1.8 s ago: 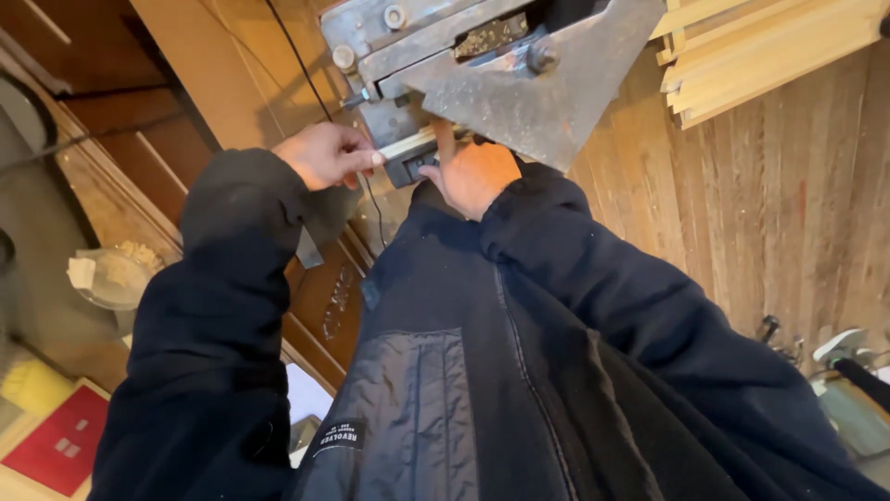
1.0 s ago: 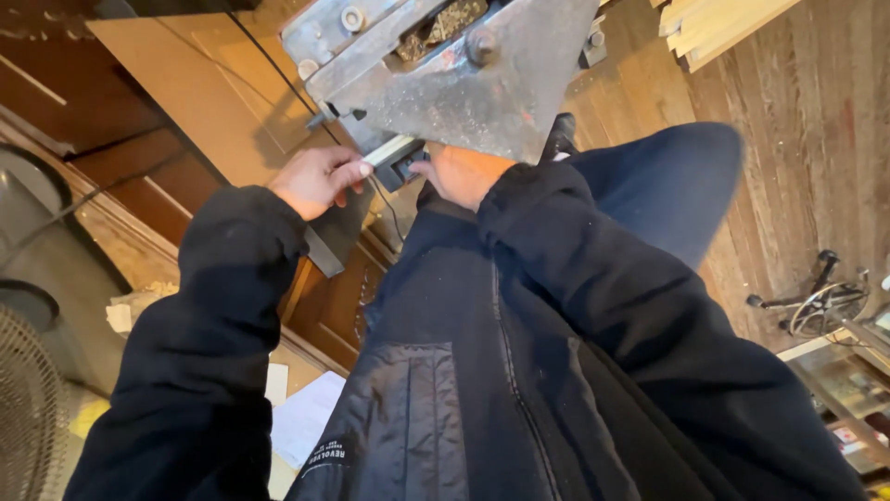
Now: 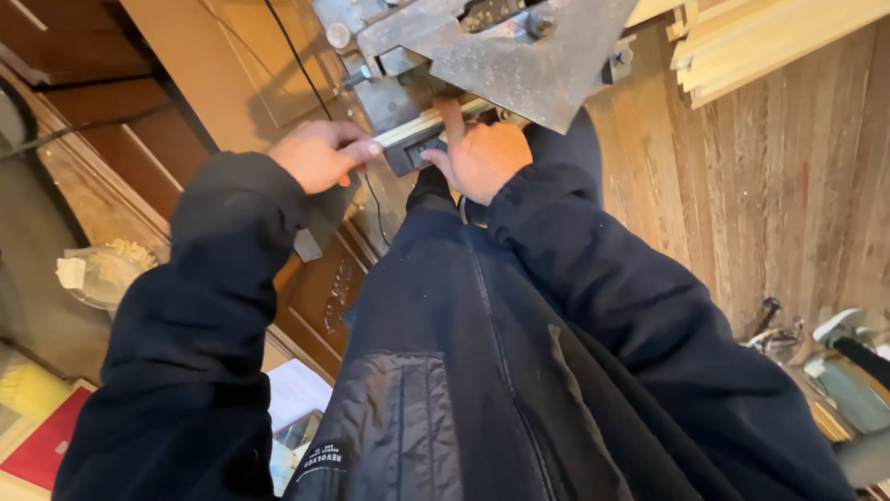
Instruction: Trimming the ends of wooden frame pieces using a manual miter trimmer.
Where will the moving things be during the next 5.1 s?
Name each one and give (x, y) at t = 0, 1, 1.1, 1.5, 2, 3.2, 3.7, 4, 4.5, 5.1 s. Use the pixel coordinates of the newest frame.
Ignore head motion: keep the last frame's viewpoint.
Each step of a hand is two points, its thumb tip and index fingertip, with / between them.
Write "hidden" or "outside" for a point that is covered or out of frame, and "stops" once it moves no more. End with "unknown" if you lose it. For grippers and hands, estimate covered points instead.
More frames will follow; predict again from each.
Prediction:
short mitered wooden frame piece: (414, 128) (409, 131) (411, 129) (410, 130) (408, 128) (306, 170) (331, 237) (403, 233) (624, 268) (667, 215)
short mitered wooden frame piece: (416, 134) (409, 138) (411, 136) (412, 136) (411, 134) (305, 179) (323, 255) (404, 263) (659, 306) (796, 251)
small wooden spacer block: hidden hidden hidden hidden hidden (433, 113) (439, 142) (469, 218) (666, 236) (720, 242)
small thin wooden stick: hidden hidden hidden hidden hidden hidden (457, 153) (499, 214) (665, 280) hidden
left hand: (376, 147)/(368, 153) (369, 149)/(366, 153) (368, 149)/(365, 155) (371, 148)/(366, 155) (371, 146)/(368, 154) (263, 194)/(279, 211) (314, 259)/(362, 263) (399, 291)/(412, 270) (613, 292)/(593, 270) (648, 288)/(654, 265)
right hand: (428, 155)/(450, 97) (424, 157)/(446, 99) (423, 155)/(445, 97) (425, 156)/(449, 98) (424, 155)/(447, 95) (429, 150)/(449, 97) (445, 152)/(447, 126) (469, 228)/(474, 213) (662, 238)/(643, 239) (684, 258)/(678, 242)

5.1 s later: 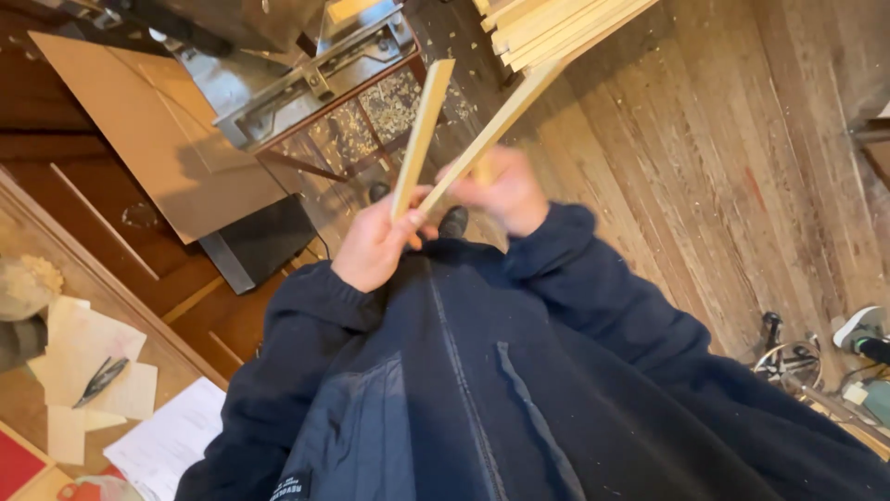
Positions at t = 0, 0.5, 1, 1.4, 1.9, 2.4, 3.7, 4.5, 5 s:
short mitered wooden frame piece: (420, 142) (366, 120) (450, 94) (475, 89) (466, 107) (485, 117) (486, 2) outside outside
short mitered wooden frame piece: (489, 134) (572, 98) (617, 3) outside outside hidden hidden hidden hidden
small wooden spacer block: (483, 167) (595, 106) (623, 9) outside (461, 37) outside outside outside outside
small thin wooden stick: hidden hidden hidden hidden (486, 11) outside hidden hidden hidden
left hand: (422, 216)/(434, 199) (364, 169)/(370, 161) (438, 127)/(430, 120) (464, 129)/(449, 126) (443, 140)/(438, 133) (453, 142)/(452, 129) (451, 16)/outside (440, 17)/outside (436, 27)/outside
right hand: (453, 185)/(448, 173) (577, 89)/(573, 101) (592, 7)/(593, 18) outside (477, 26)/(473, 31) outside outside outside outside

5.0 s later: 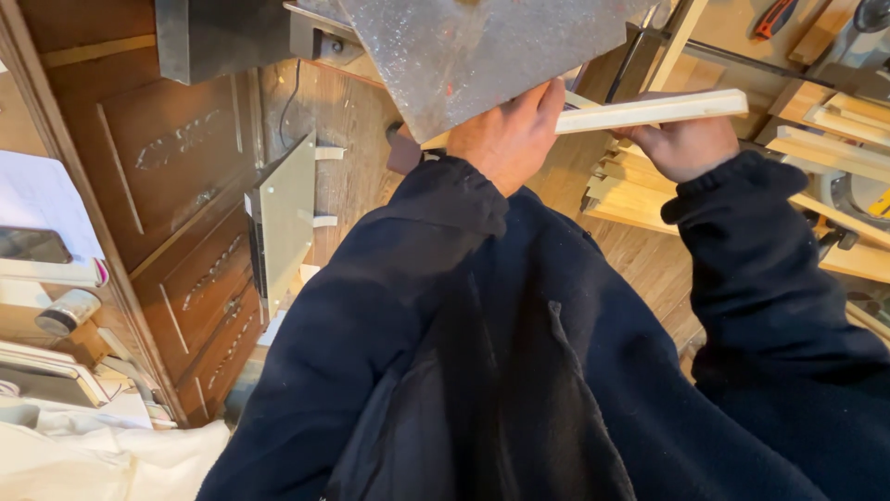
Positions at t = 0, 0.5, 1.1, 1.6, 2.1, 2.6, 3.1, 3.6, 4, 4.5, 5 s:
short mitered wooden frame piece: (584, 120) (578, 116) (576, 113) (588, 116) (613, 105) (619, 103) (592, 114) (592, 109) (592, 107) stops
long wooden molding strip: (820, 209) (843, 191) (862, 183) (886, 192) outside outside outside outside outside stops
left hand: (539, 113)/(550, 80) (565, 125)/(548, 79) (536, 111)/(548, 87) (549, 105)/(547, 65) stops
right hand: (617, 127)/(618, 114) (617, 120)/(618, 114) (616, 115)/(613, 110) (616, 110)/(605, 105) (616, 97)/(609, 102) (614, 105)/(604, 93) (619, 106)/(616, 98) (605, 86)/(613, 92) (603, 86)/(620, 100) stops

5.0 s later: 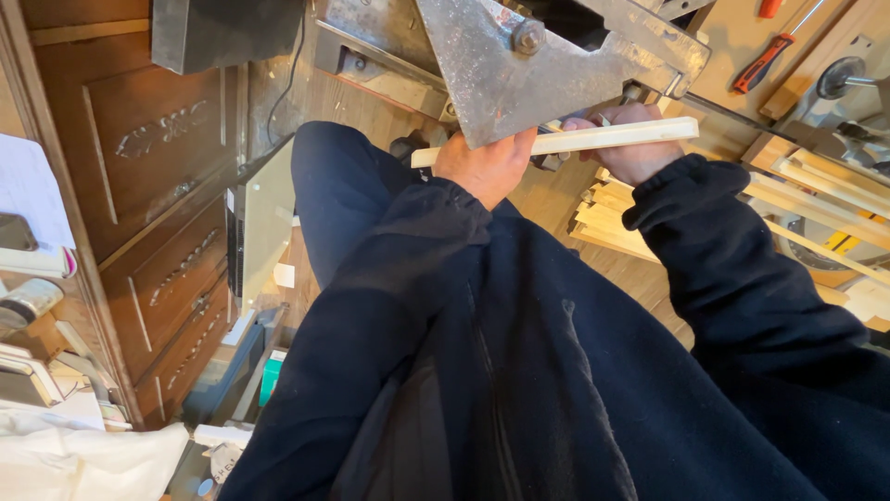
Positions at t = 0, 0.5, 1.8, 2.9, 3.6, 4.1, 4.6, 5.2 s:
short mitered wooden frame piece: (556, 142) (552, 143) (552, 244) (387, 347) (390, 334) (360, 311) (211, 92) outside
long wooden molding strip: (820, 250) (812, 260) (743, 295) (382, 269) (379, 262) (386, 283) (503, 301) (520, 136)
small wooden spacer block: hidden hidden hidden hidden hidden hidden (488, 275) (491, 123)
small thin wooden stick: hidden hidden (605, 234) hidden hidden hidden (507, 291) (516, 149)
left hand: (514, 140)/(528, 113) (513, 136)/(526, 108) (504, 210)/(528, 188) (370, 322)/(373, 312) (376, 316)/(376, 304) (349, 290)/(351, 283) (161, 105)/(172, 97) outside
right hand: (565, 125)/(577, 142) (567, 128)/(581, 152) (562, 218)/(587, 210) (415, 296)/(423, 285) (417, 293)/(421, 279) (403, 296)/(410, 278) (482, 285)/(497, 272) (513, 148)/(510, 133)

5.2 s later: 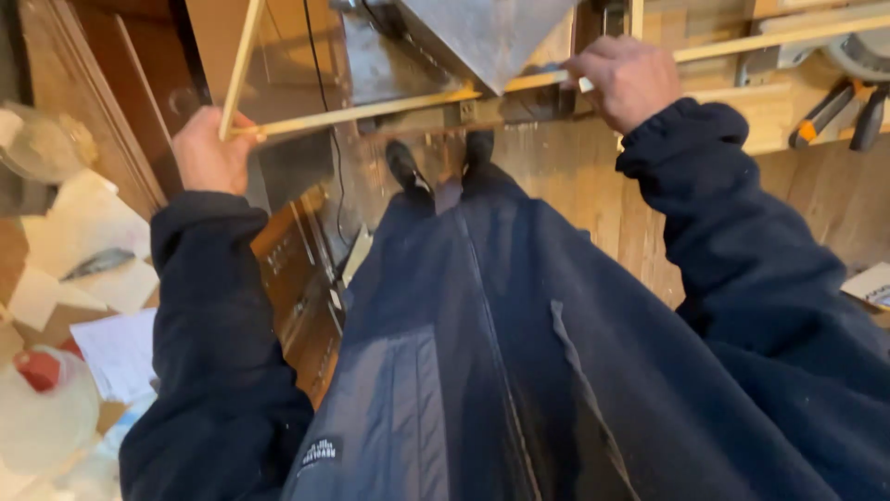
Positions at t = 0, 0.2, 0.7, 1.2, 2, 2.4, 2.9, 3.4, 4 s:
short mitered wooden frame piece: (242, 58) (221, 58) (224, 58) (270, 116) (310, 113) (325, 92) (317, 94) (303, 102) (301, 98)
long wooden molding strip: (584, 72) (561, 81) (489, 90) (505, 81) (502, 68) (498, 77) (485, 79) (471, 96) (466, 104)
small wooden spacer block: (553, 78) hidden hidden hidden (206, 119) (253, 62) (265, 74) hidden hidden
small thin wooden stick: (585, 85) (584, 75) hidden hidden hidden hidden (516, 122) (409, 124) (412, 118)
left hand: (252, 134)/(242, 128) (246, 115)/(233, 109) (244, 110)/(230, 106) (316, 161)/(321, 143) (270, 136)/(272, 119) (285, 104)/(292, 95) (287, 106)/(290, 104) (273, 104)/(269, 101) (216, 116)/(200, 95)
right hand: (582, 87)/(574, 76) (582, 86)/(570, 77) (556, 88)/(557, 60) (541, 80)/(541, 48) (542, 69)/(554, 63) (542, 76)/(554, 76) (523, 109)/(514, 112) (397, 114)/(388, 93) (397, 108)/(389, 98)

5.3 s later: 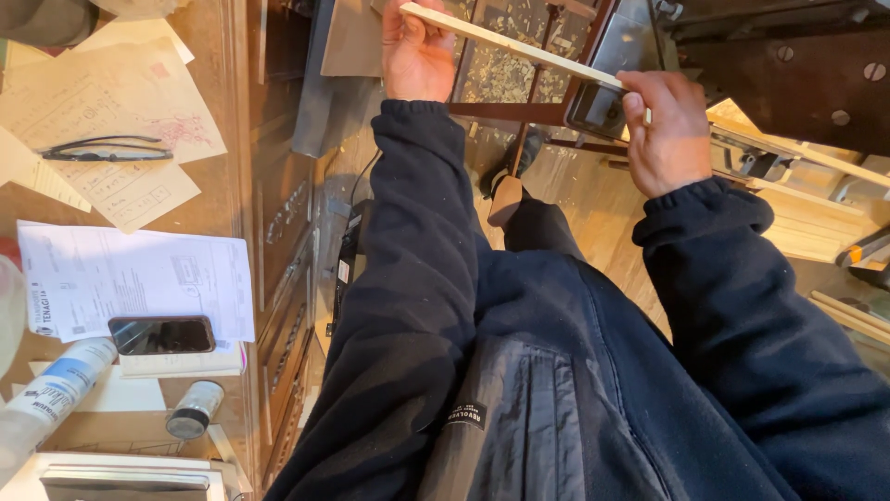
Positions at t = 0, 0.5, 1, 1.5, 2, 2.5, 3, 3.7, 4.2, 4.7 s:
short mitered wooden frame piece: (521, 49) (526, 46) (530, 45) (543, 41) (570, 40) (533, 18) (549, 18) (622, 48) (592, 49) (589, 49)
long wooden molding strip: (730, 125) (736, 126) (750, 123) (781, 130) (884, 152) (750, 95) (737, 88) (732, 83) (718, 89) (710, 87)
small wooden spacer block: hidden hidden hidden (455, 208) (476, 234) (631, 28) (628, 47) (617, 46) stops
small thin wooden stick: (648, 116) (654, 113) (659, 109) (661, 108) (661, 109) (660, 97) (646, 101) stops
left hand: (406, 29)/(404, 6) (406, 18)/(403, 1) (420, 180)/(426, 153) (457, 204)/(459, 201) (483, 224)/(483, 238) (641, 33)/(648, 22) (613, 29)/(620, 27) (573, 27)/(589, 33) stops
right hand: (633, 97)/(623, 81) (639, 95)/(636, 82) (643, 93)/(645, 80) (649, 90)/(657, 73) (652, 93)/(659, 79) (656, 79)/(660, 65) (644, 87)/(654, 58) stops

